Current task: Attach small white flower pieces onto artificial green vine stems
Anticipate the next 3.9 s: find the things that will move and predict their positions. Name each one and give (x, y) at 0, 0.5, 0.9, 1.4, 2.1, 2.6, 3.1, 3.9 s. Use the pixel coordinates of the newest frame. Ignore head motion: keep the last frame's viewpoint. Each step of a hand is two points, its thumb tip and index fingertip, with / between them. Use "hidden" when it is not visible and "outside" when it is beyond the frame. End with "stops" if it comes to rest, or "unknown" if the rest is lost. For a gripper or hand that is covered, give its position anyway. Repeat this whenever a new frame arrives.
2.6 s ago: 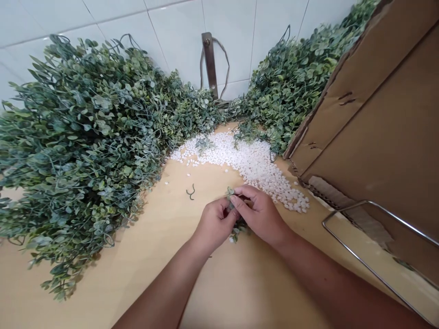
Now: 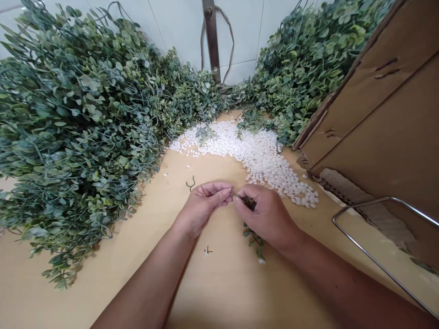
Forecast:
green vine sprig: (252, 234) (253, 234) (253, 234) (254, 234) (254, 233) (305, 269) hidden hidden
green vine sprig: (204, 133) (204, 133) (204, 133) (204, 133) (204, 133) (204, 133) (204, 133) (233, 167)
left hand: (235, 192)/(232, 188) (234, 194)/(231, 189) (235, 196)/(233, 190) (237, 196)/(232, 193) (238, 196)/(232, 195) (232, 185)/(234, 189) (240, 186)/(237, 192) (240, 192)/(227, 164)
right hand: (238, 199)/(245, 210) (240, 199)/(247, 211) (239, 199)/(245, 211) (240, 199)/(247, 211) (238, 200)/(242, 210) (263, 238)/(279, 251) unknown

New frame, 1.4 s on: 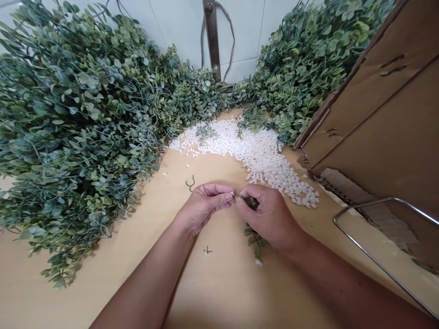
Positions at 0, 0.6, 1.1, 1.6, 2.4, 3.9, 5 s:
green vine sprig: (254, 234) (254, 233) (306, 270) hidden hidden hidden hidden
green vine sprig: (204, 132) (204, 132) (204, 132) (204, 132) (233, 166) (249, 193) (243, 206)
left hand: (237, 196)/(232, 192) (239, 196)/(233, 194) (232, 185)/(234, 188) (240, 186)/(237, 192) (240, 191)/(227, 164) (194, 177)/(197, 177) (239, 191)/(236, 188)
right hand: (240, 199)/(247, 211) (238, 200)/(242, 210) (264, 239)/(279, 251) unknown

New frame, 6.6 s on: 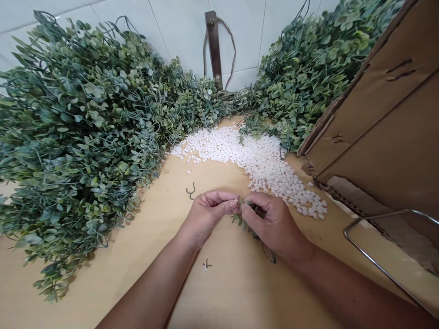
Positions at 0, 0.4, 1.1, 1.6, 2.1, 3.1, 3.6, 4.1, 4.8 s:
green vine sprig: (249, 220) (249, 221) (258, 210) (249, 215) (250, 214) (258, 212) stops
small white flower piece: (237, 201) (238, 199) (238, 200) (239, 201) (237, 203) (247, 197) (247, 199) stops
small white flower piece: hidden hidden hidden hidden hidden (232, 197) (235, 198) (237, 201) (239, 205)
left hand: (244, 203)/(239, 201) (245, 203)/(239, 199) (245, 205)/(239, 201) (240, 200)/(235, 194) (186, 171)/(191, 173) (237, 200)/(236, 195) (242, 201)/(239, 195) (244, 204)/(240, 198) (248, 206)/(243, 204)
right hand: (244, 206)/(251, 221) (242, 203)/(244, 217) (246, 195)/(246, 197) (242, 207)/(238, 211) (239, 208)/(241, 214) (240, 204)/(246, 211) (241, 205)/(246, 210) (245, 207)/(247, 212) (242, 208)/(243, 213)

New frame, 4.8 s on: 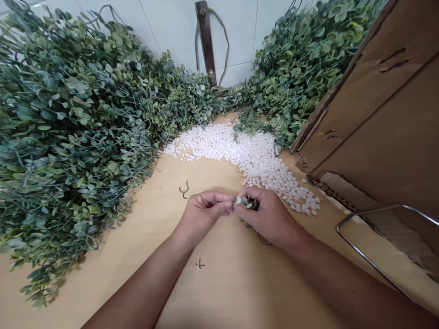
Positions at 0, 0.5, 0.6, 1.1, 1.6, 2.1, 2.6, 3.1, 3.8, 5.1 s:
green vine sprig: (250, 208) (248, 203) (245, 203) (249, 205) (238, 200) (233, 200) (226, 197) (227, 197) (225, 192) (224, 198)
small white flower piece: (239, 199) (260, 181) (262, 181) (267, 180) hidden hidden hidden hidden hidden hidden
left hand: (240, 204)/(235, 203) (233, 197)/(233, 187) (235, 199)/(234, 189) (256, 218)/(253, 206) (246, 209)/(242, 200) (250, 206)/(244, 211) (238, 198)/(238, 203) (238, 195)/(237, 201) (236, 195)/(235, 202) (235, 192)/(229, 197)
right hand: (235, 206)/(235, 211) (245, 184)/(246, 187) (244, 183)/(244, 186) (250, 177)/(237, 178) (262, 170)/(235, 174) (257, 176)/(237, 177) (239, 187)/(239, 186) (243, 184)/(245, 191) (253, 177)/(252, 184) (253, 208)/(255, 247)

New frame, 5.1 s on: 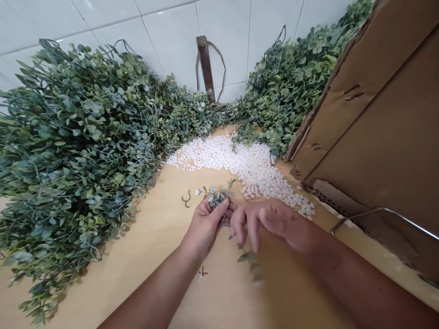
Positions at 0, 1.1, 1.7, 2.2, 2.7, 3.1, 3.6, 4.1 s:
green vine sprig: (225, 206) (252, 239) (256, 229) (251, 227) (250, 225) stops
small white flower piece: hidden hidden (227, 171) (229, 181) (232, 181) (236, 184) (239, 186) (241, 189)
left hand: (235, 199)/(229, 205) (226, 176)/(227, 174) (227, 172)/(230, 172) (235, 179)/(231, 181) (238, 181)/(235, 180) (238, 186)/(236, 181) (245, 188)/(241, 184) (246, 190)/(242, 186)
right hand: (251, 212)/(254, 248) (234, 203)/(240, 218) (243, 193)/(251, 207) (238, 195)/(244, 207) (239, 193)/(240, 206) (240, 194)/(242, 205) stops

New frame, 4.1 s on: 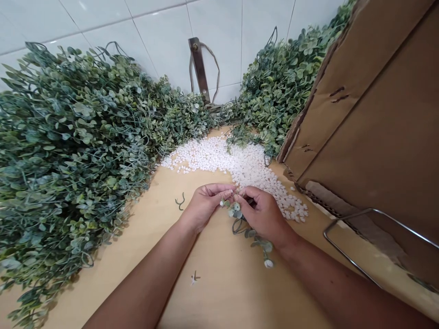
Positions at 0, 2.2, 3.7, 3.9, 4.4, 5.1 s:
green vine sprig: hidden hidden (212, 108) (217, 117) (223, 187) (243, 216)
left hand: (238, 193)/(235, 189) (231, 187)/(235, 192) (226, 179)/(232, 181) (214, 171)/(220, 165) (209, 174)/(224, 175) (242, 201)/(241, 188)

